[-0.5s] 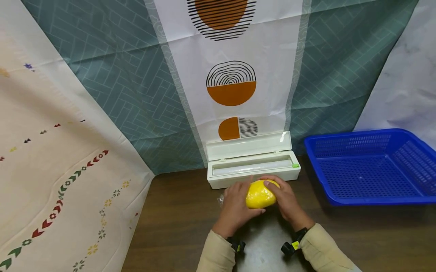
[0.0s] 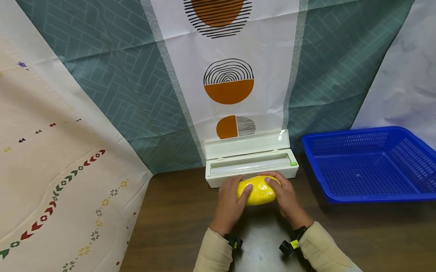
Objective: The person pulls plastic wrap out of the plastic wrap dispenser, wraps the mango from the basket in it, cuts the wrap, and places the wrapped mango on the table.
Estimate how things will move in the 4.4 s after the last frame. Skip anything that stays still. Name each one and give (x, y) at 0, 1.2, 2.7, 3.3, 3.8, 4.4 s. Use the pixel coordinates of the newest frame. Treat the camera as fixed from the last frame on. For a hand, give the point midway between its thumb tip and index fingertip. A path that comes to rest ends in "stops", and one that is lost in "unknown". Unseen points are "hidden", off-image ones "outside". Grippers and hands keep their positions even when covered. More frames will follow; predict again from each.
yellow mango in plastic wrap: (257, 190) (252, 190) (250, 195) (249, 195) (253, 191) (257, 190)
left hand: (246, 182) (236, 179) (231, 180) (231, 181) (232, 176) (246, 187)

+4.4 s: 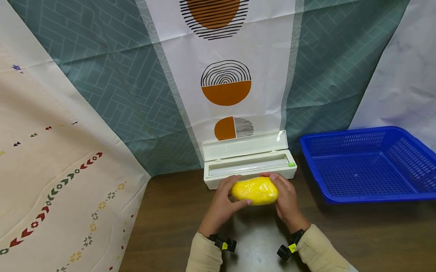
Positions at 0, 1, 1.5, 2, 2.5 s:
yellow mango in plastic wrap: (255, 191) (249, 192) (250, 197) (251, 202) (252, 204)
left hand: (244, 188) (241, 195) (242, 200) (242, 206) (242, 207)
right hand: (265, 175) (254, 190) (254, 195) (253, 199) (254, 201)

